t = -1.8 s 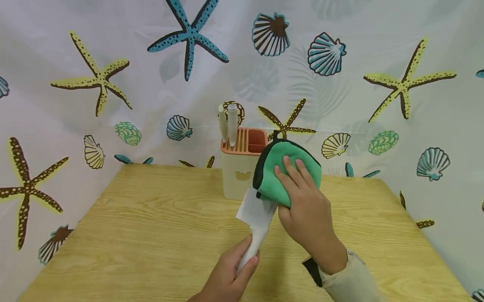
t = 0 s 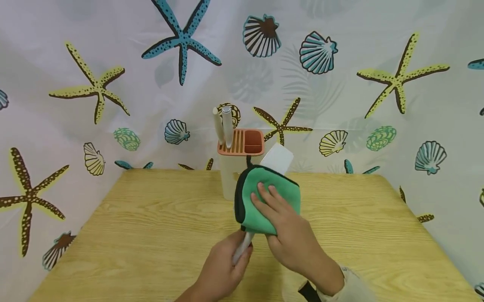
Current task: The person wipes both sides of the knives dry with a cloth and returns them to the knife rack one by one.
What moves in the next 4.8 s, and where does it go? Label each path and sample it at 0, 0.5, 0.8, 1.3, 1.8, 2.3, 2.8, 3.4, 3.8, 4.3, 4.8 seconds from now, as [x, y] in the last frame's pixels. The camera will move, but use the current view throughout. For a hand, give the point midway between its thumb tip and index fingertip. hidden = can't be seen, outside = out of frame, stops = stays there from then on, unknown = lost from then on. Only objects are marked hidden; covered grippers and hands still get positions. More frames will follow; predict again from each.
white kitchen knife: [260, 201] [260, 203] [260, 205] [260, 207] [255, 202] [246, 194] [218, 165] [222, 158] [226, 140] [230, 121] [237, 126]
green cloth with black trim: [267, 200] [256, 248] [260, 251] [320, 201] [320, 224] [319, 244] stops
right hand: [263, 207] [254, 253] [258, 256] [316, 197] unknown

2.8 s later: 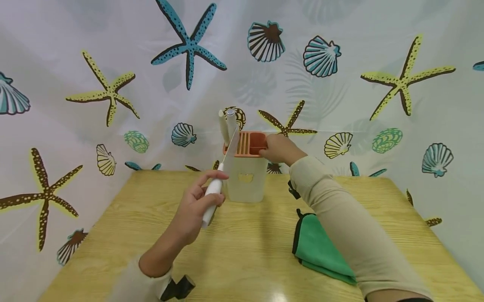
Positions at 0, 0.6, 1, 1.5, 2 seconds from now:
white kitchen knife: [223, 165] [227, 158] [230, 140] [235, 123] [242, 128]
left hand: [229, 186] [230, 172] [236, 129] [242, 105] [247, 106]

